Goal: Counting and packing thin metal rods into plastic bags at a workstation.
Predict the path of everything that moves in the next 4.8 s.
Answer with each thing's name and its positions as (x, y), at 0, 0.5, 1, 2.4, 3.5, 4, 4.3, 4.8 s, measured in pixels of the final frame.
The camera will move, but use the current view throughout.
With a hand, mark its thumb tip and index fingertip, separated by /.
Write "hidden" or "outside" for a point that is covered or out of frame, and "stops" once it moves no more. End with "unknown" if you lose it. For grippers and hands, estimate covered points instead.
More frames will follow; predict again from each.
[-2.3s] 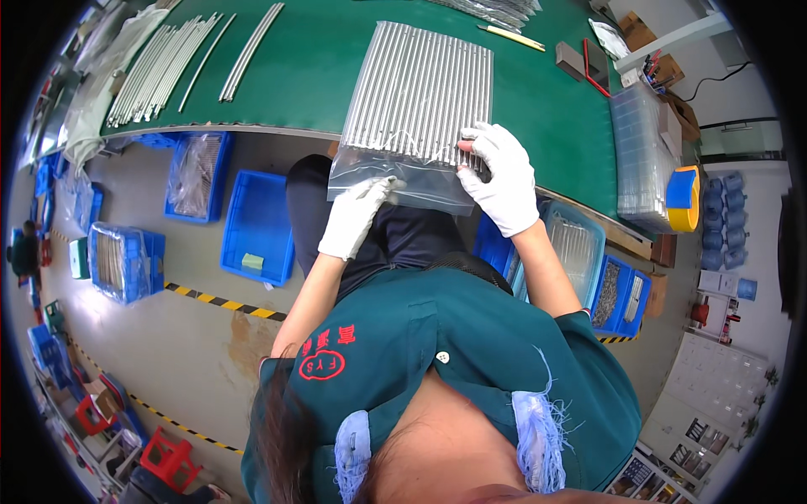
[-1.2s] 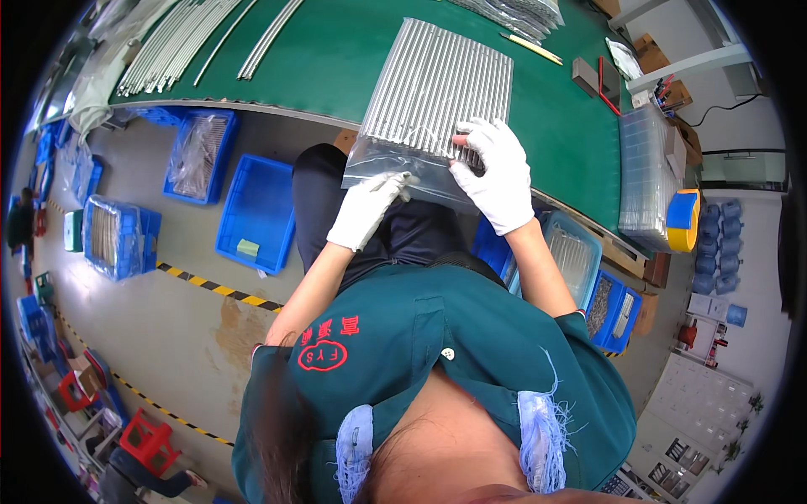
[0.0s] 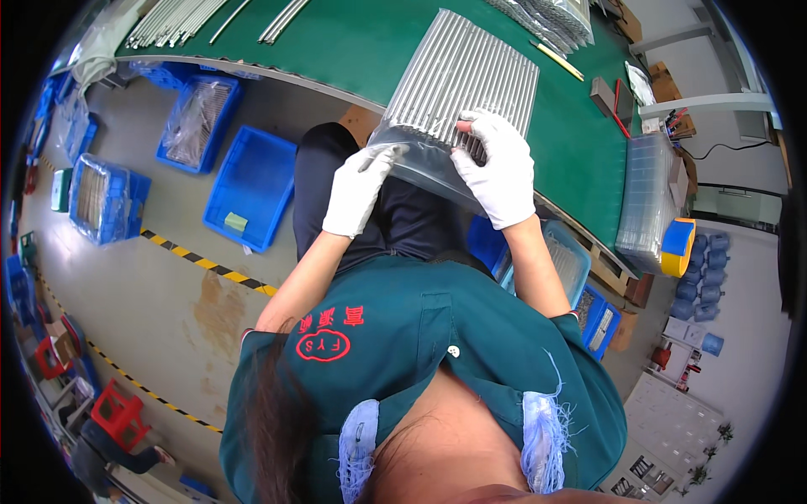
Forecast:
clear plastic bag of metal rods: (458, 101) (457, 101) (452, 100) (447, 94) (447, 86) (456, 107) (461, 100) (463, 108)
left hand: (391, 154)/(400, 150) (389, 153)/(401, 150) (394, 155)/(403, 152) (400, 146)/(402, 137) (399, 128)/(398, 113) (410, 128)/(403, 105) (423, 132)/(394, 93) (351, 150)/(354, 158)
right hand: (459, 150)/(465, 130) (451, 144)/(457, 114) (445, 141)/(448, 111) (432, 129)/(429, 99) (423, 121)/(429, 86) (564, 173)/(532, 196) (499, 191)/(477, 195) (478, 212)/(467, 216)

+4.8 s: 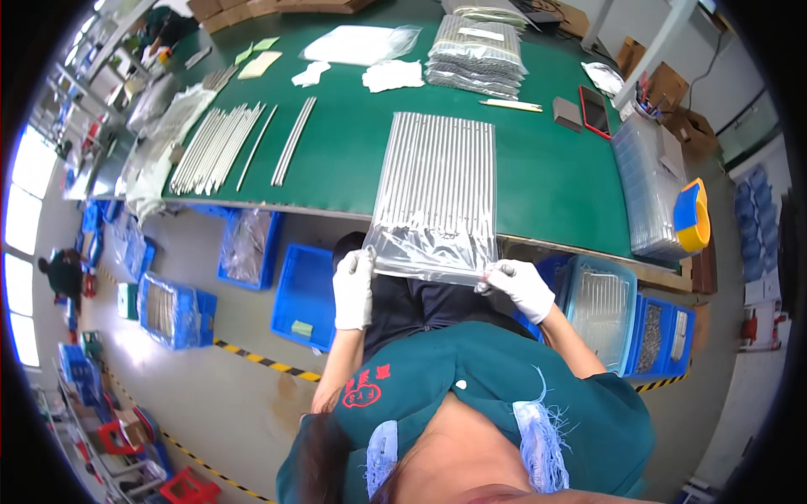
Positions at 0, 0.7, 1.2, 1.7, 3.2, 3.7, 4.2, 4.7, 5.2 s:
blue and yellow tape dispenser: (690, 215) (690, 215) (690, 215) (690, 215) (608, 197) (528, 268) (574, 269) (613, 191) (682, 199)
long strip of clear tape: hidden hidden hidden hidden hidden hidden (340, 238) (490, 214) (267, 270)
left hand: (367, 251)/(372, 257) (378, 251)/(380, 244) (412, 262)/(412, 260) (467, 268)/(468, 279) (322, 244)/(345, 232) (479, 207)/(480, 218) (309, 212)/(316, 217) (387, 258)/(388, 253) (255, 279)/(250, 261)
right hand: (485, 273)/(479, 279) (466, 279)/(460, 284) (460, 271)/(451, 280) (473, 266)/(461, 287) (637, 258)/(633, 219) (590, 323)/(567, 286) (613, 311)/(596, 275) (615, 223)/(621, 217) (677, 185)/(689, 196)

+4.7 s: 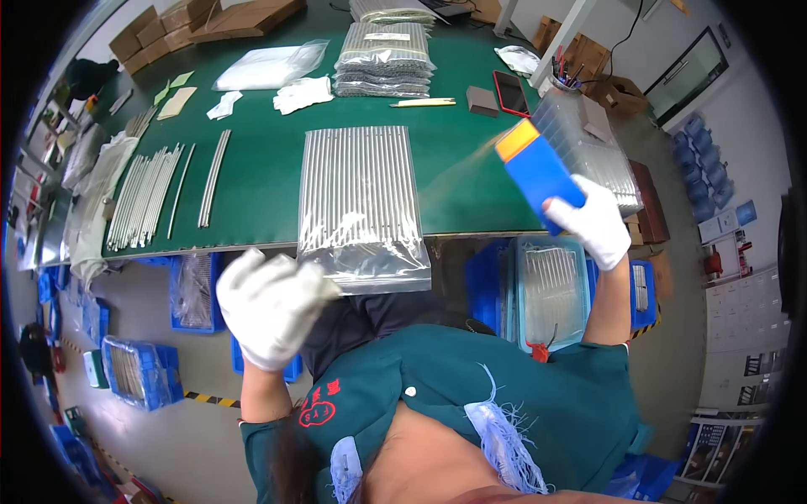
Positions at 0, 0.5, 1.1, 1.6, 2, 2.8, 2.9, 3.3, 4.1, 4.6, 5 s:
clear plastic bag of metal rods: (362, 205) (362, 205) (362, 205) (362, 205) (362, 205) (362, 205) (362, 205) (362, 205) (348, 200) (359, 189) (362, 186)
blue and yellow tape dispenser: (538, 170) (615, 162) stops
long strip of clear tape: (410, 220) (198, 323) (315, 344) (281, 282) (311, 294) (357, 295) (357, 289) (362, 291) (360, 263) (364, 216) (366, 218)
left hand: (316, 284)/(315, 280) (191, 333)/(181, 316) (315, 303)/(326, 288) (280, 271)/(258, 255) (210, 271)/(222, 275) (265, 279)/(280, 290) (260, 277)/(276, 287) (279, 304)/(248, 284) (288, 277)/(283, 266) (285, 218)/(267, 219) (268, 243)/(268, 250)
right hand: (545, 201)/(552, 193) (607, 150)/(622, 158) (333, 332)/(280, 277) (287, 309)/(286, 285) (439, 295)/(425, 279) (455, 280)/(455, 283) (459, 276)/(461, 280) (494, 235)/(498, 233) (451, 265)/(441, 253) (437, 199)/(441, 189) (418, 154)/(417, 127)

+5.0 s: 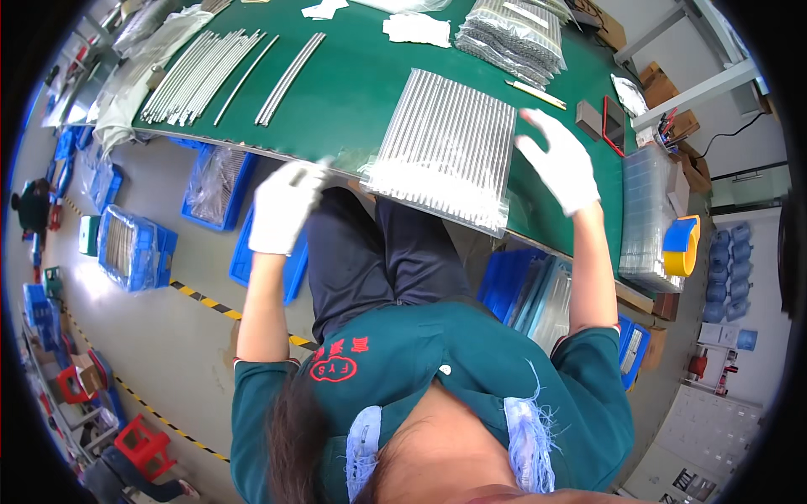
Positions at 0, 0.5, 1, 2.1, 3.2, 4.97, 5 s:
clear plastic bag of metal rods: (448, 147) (443, 143) (433, 184) (438, 189) (449, 178) stops
long strip of clear tape: (439, 180) (435, 176) (424, 216) (433, 225) (447, 214) hidden hidden
left hand: (329, 167)/(324, 174) (392, 164)/(399, 184) (353, 189)/(359, 191) (453, 285)/(462, 262) (403, 205)/(415, 222) (390, 223)/(407, 230) (390, 223)/(407, 230)
right hand: (518, 141)/(525, 114) (452, 92)/(463, 87) (467, 146)/(474, 116) (532, 246)/(524, 244) (419, 243)/(410, 221) (325, 17)/(329, 2) (325, 23)/(328, 6)

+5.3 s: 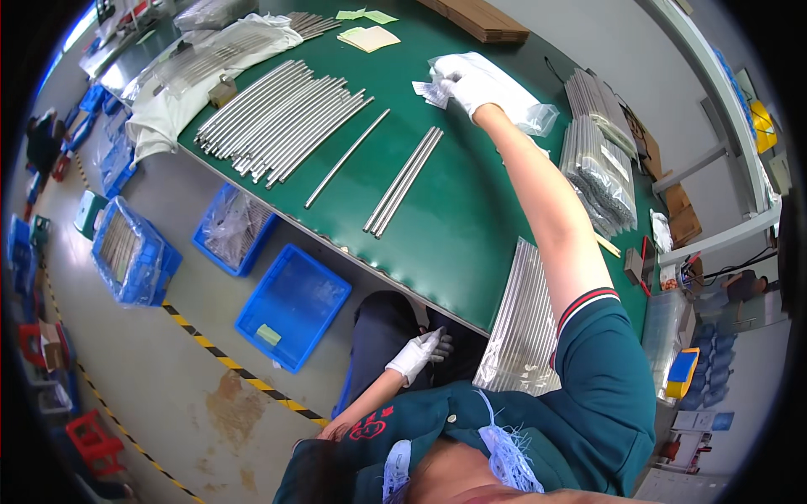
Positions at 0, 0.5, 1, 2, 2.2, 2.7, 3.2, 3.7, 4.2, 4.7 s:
blue and yellow tape dispenser: (681, 372) (681, 372) (681, 372) (696, 345) (655, 349) (607, 390) (577, 422) (578, 412) (593, 420) (617, 384)
white paper label: (438, 88) (600, 227) (542, 299) (542, 309) (557, 322) stops
short strip of clear tape: hidden hidden hidden hidden hidden hidden hidden (530, 382) (547, 394) (571, 402)
left hand: (438, 329)/(448, 336) (426, 321)/(440, 331) (509, 390)/(522, 371) (526, 364)/(536, 315) (551, 371)/(597, 315) (560, 407)/(595, 384) (566, 413)/(562, 384) (508, 342)/(506, 347) (488, 322)/(492, 366) (541, 429)/(567, 428)
right hand: (435, 89)/(443, 73) (628, 235)/(633, 236) (538, 301)/(536, 307) (678, 368)/(691, 362) (647, 382)/(654, 384) (612, 403)/(615, 403) (583, 445)/(598, 429) (595, 457)/(584, 421) (603, 466)/(605, 434) (603, 414)/(608, 394)

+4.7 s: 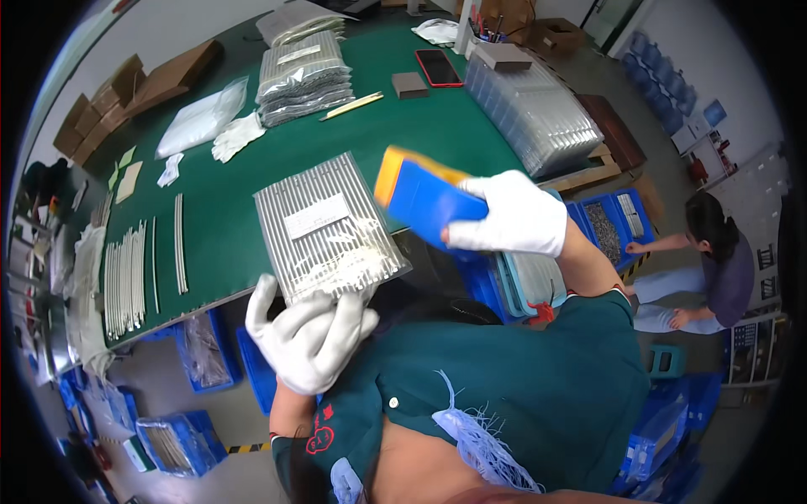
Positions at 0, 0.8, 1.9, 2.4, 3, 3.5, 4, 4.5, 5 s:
blue and yellow tape dispenser: (429, 198) (559, 101) stops
short strip of clear tape: (353, 271) (344, 296) (337, 254) (321, 214) (325, 219) stops
left hand: (367, 314)/(359, 300) (317, 299)/(316, 290) (295, 264)/(255, 227) (290, 217)/(262, 187) (295, 220)/(277, 196) (296, 220)/(277, 200) (278, 228)/(248, 215) (238, 247)/(213, 238) (285, 274)/(301, 263)
right hand: (445, 238)/(458, 208) (372, 290)/(337, 217) (382, 232)/(379, 220) (356, 197)/(347, 178) (354, 203)/(346, 188) (359, 198)/(354, 164) (387, 249)/(369, 202) (404, 223)/(403, 206) (393, 226)/(367, 246)

